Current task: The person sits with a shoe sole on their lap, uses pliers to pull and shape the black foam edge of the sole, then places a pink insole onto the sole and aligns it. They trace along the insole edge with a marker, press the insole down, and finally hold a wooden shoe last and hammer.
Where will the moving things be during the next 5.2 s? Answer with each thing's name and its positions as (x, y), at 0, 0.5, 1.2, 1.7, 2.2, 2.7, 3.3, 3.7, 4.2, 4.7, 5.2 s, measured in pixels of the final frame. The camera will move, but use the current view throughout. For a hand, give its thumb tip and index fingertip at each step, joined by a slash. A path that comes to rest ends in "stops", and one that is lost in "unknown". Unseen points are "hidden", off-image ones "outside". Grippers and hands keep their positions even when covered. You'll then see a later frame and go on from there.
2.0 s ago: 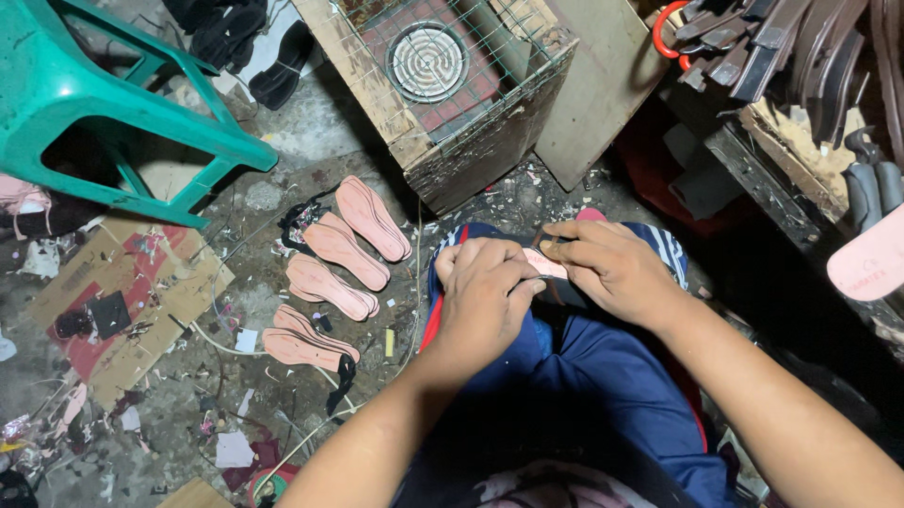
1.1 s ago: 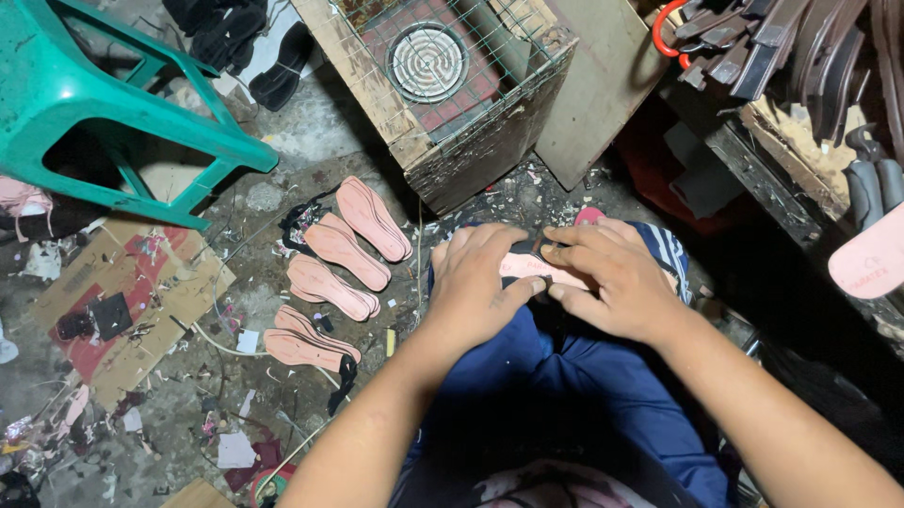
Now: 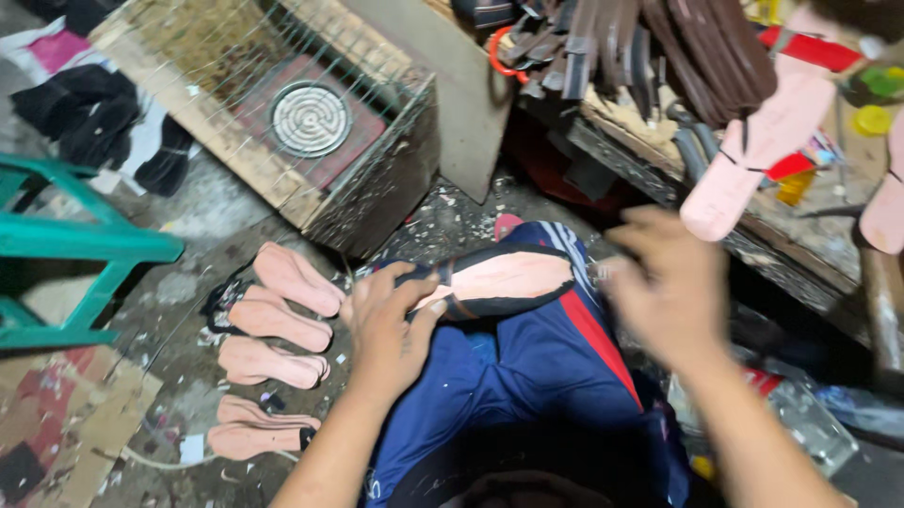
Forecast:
black strap shoe on a wooden last: (466, 285) (471, 285) (482, 281) (476, 286) (480, 286) (486, 288) (497, 299) (500, 303) (573, 283) hidden hidden
wooden-handled hammer: (884, 296) (886, 277) (545, 326) (533, 344) (484, 342) (672, 261) (848, 226) outside stops
left hand: (441, 308)/(434, 286) (440, 305)/(433, 286) (445, 293)/(444, 274) (463, 317)/(442, 271) (468, 319)/(427, 264) (477, 335)/(453, 266) (478, 335)/(513, 299) (474, 327)/(525, 308) (521, 341)/(537, 283) (367, 269)/(397, 256) (375, 274)/(396, 259)
right hand: (619, 281)/(633, 252) (868, 332)/(898, 323) (575, 365)/(577, 312) (548, 357)/(544, 313) (538, 346)/(536, 292) (676, 293)/(701, 244) (828, 261)/(838, 262) (732, 295)/(756, 268) (638, 364)/(611, 311) outside outside

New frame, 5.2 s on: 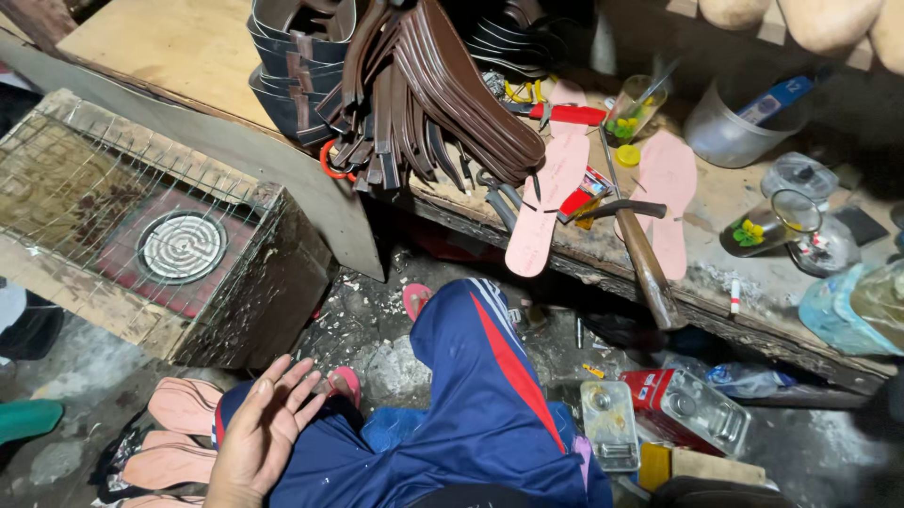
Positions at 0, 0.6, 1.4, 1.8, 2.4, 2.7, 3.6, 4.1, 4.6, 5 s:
thin pink notched insole template: (548, 198) (548, 198) (548, 198) (548, 198) (548, 198) (548, 198) (563, 200) (464, 385) (406, 361) (393, 360)
stack of pink and brown insoles: (459, 96) (459, 96) (487, 78) (471, 84) (485, 87) (478, 88) (472, 107) stops
pink insole with dark edging: hidden hidden hidden hidden (520, 66) (514, 66) (415, 367) (394, 346) (420, 355) (411, 353)
left hand: (263, 382)/(289, 359) (277, 378)/(299, 356) (291, 376)/(308, 354) (293, 376)/(310, 353) (293, 373)/(310, 351) (291, 375)/(308, 351) (341, 381)/(339, 341) (276, 368)/(335, 323) (368, 363)/(323, 320) (376, 364)/(324, 319)
right hand: (849, 187)/(879, 162) (593, 269)/(594, 241) (520, 129)/(536, 95) (524, 124)/(515, 104) (519, 137)/(547, 112) (514, 137)/(543, 95) (562, 250)/(564, 240) (548, 345)/(534, 343) (497, 385)/(493, 326) (463, 392)/(458, 327)

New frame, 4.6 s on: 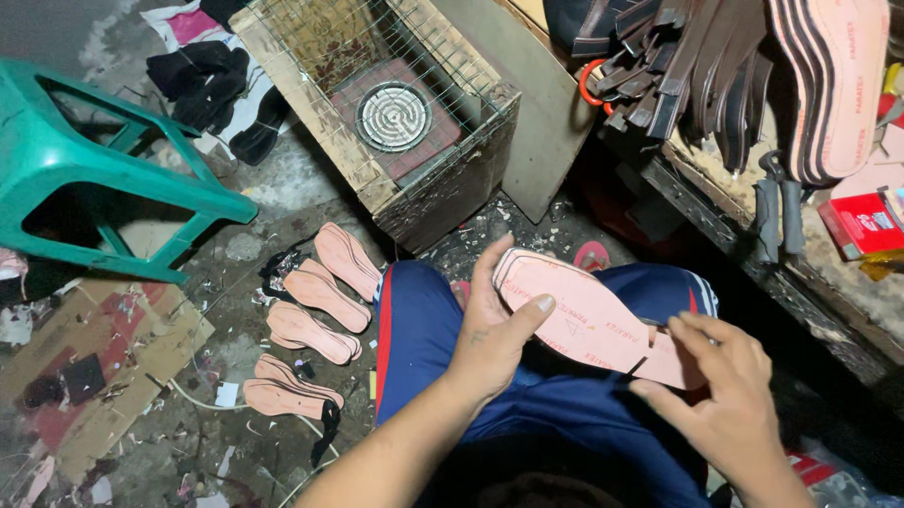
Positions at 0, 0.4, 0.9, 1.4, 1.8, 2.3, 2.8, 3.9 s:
thin pink notched insole template: (593, 322) (587, 316) (578, 315) (575, 321) (575, 323) (581, 321) stops
pink insole with dark edging: (590, 319) (585, 313) (575, 312) (569, 318) (570, 319) (575, 319) stops
red cigarette pack: (867, 223) (867, 223) (867, 223) (867, 223) (867, 223) (830, 210) hidden (876, 222)
left hand: (547, 303)/(515, 243) (554, 308)/(519, 243) (541, 300)/(514, 244) (508, 298)/(489, 253) (508, 299)/(491, 256) (514, 298)/(498, 257) (513, 300)/(497, 258) (518, 298)/(486, 253)
right hand: (648, 384)/(677, 329) (612, 373)/(645, 313) (598, 374)/(630, 309) (733, 302)/(762, 278) (893, 300)/outside (837, 220)/(848, 198) (821, 161)/(848, 155) unknown

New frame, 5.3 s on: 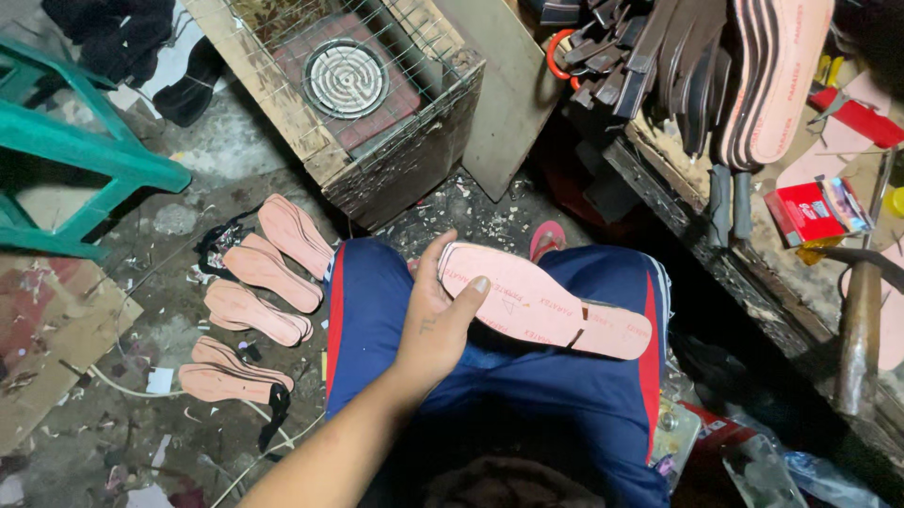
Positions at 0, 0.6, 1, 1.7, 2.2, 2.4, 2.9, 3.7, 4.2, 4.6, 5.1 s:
thin pink notched insole template: (544, 303) (546, 301) (545, 302) (526, 286) (523, 275) (522, 276) (520, 277) (538, 275) (547, 271) (840, 177) (696, 218)
pink insole with dark edging: (541, 302) (539, 298) (531, 307) (530, 285) (533, 275) (532, 276) (529, 277) (553, 278) (554, 289) (841, 180) (848, 215)
pink insole with dark edging: hidden hidden hidden hidden hidden hidden hidden hidden (528, 294) (524, 298) (547, 301)
thin black pen: hidden hidden hidden (650, 319) (641, 318) (634, 314) (628, 318) (605, 328) (633, 330) (831, 305) (758, 348)
left hand: (483, 284)/(458, 234) (485, 281)/(461, 230) (487, 284)/(460, 234) (514, 284)/(507, 262) (524, 287)/(526, 269) (526, 287)/(529, 270) (522, 286)/(522, 269) (515, 284)/(526, 256) (450, 243)/(510, 228) (443, 252)/(477, 225) (460, 254)/(486, 226)

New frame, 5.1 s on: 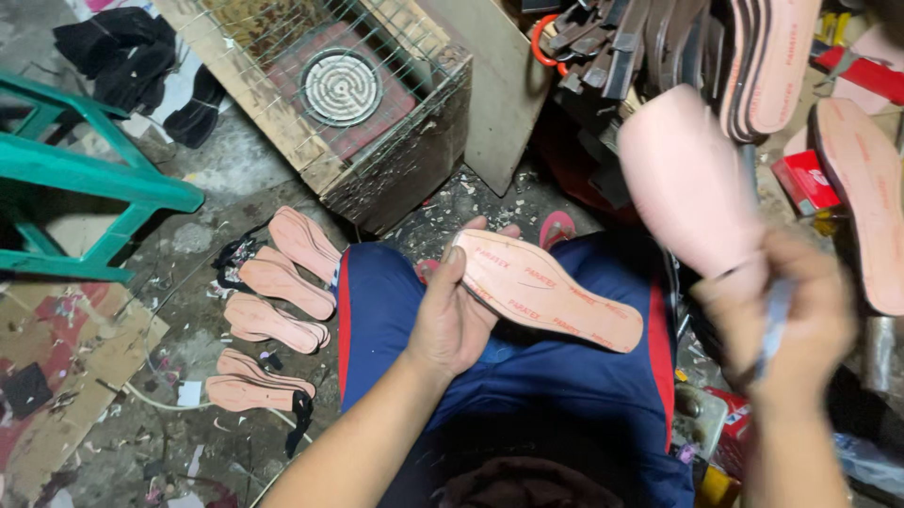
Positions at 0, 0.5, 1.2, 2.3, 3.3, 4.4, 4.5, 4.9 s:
thin pink notched insole template: (699, 198) (552, 298) (533, 295) (529, 293) (535, 288) (897, 160) (883, 172) (550, 287)
pink insole with dark edging: (548, 294) (541, 301) (526, 296) (526, 292) (530, 289) (890, 165) (873, 177) (832, 153)
thin black pen: (773, 327) (637, 354) (607, 346) (639, 338) (608, 328) (892, 286) (890, 287) (630, 337)
left hand: (456, 253)/(482, 222) (511, 279)/(500, 230) (489, 268)/(489, 231) (495, 283)/(480, 235) (499, 285)/(478, 217) (486, 276)/(476, 225) (489, 277)/(479, 226) (500, 281)/(488, 226)
right hand: (708, 286)/(763, 249) (587, 357)/(610, 309) (564, 353)/(588, 302) (590, 323)/(590, 314) (569, 352)/(589, 291) (861, 237)/(872, 222) (849, 241)/(868, 234) (592, 346)/(614, 306)

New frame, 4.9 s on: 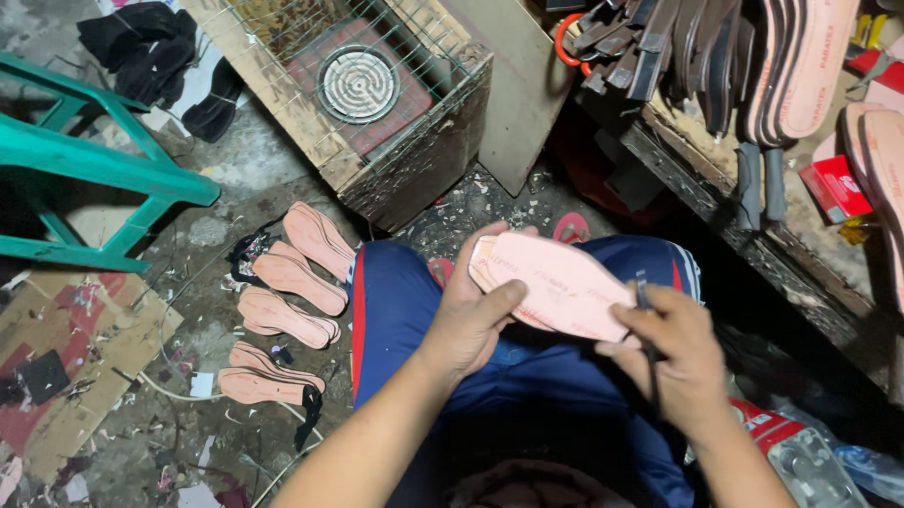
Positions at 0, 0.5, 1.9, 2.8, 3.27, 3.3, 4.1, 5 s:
thin pink notched insole template: (568, 289) (555, 297) (544, 295) (539, 294) (538, 294) (538, 294) (547, 302) (837, 11)
pink insole with dark edging: (554, 296) (555, 298) (544, 297) (539, 296) (537, 295) (538, 295) (546, 304) outside
thin black pen: (648, 343) (625, 343) (617, 345) (654, 336) (651, 334) (651, 334) (618, 348) (844, 115)
left hand: (517, 283)/(506, 227) (523, 281)/(515, 235) (509, 277)/(496, 238) (503, 278)/(491, 241) (502, 277)/(490, 240) (502, 276)/(490, 240) (514, 278)/(503, 236) (417, 257)/(424, 240)
right hand: (608, 351)/(632, 311) (581, 352)/(599, 310) (582, 349)/(591, 315) (606, 319)/(603, 305) (599, 326)/(598, 318) (598, 327)/(597, 319) (587, 360)/(601, 306) (796, 102)/(881, 57)

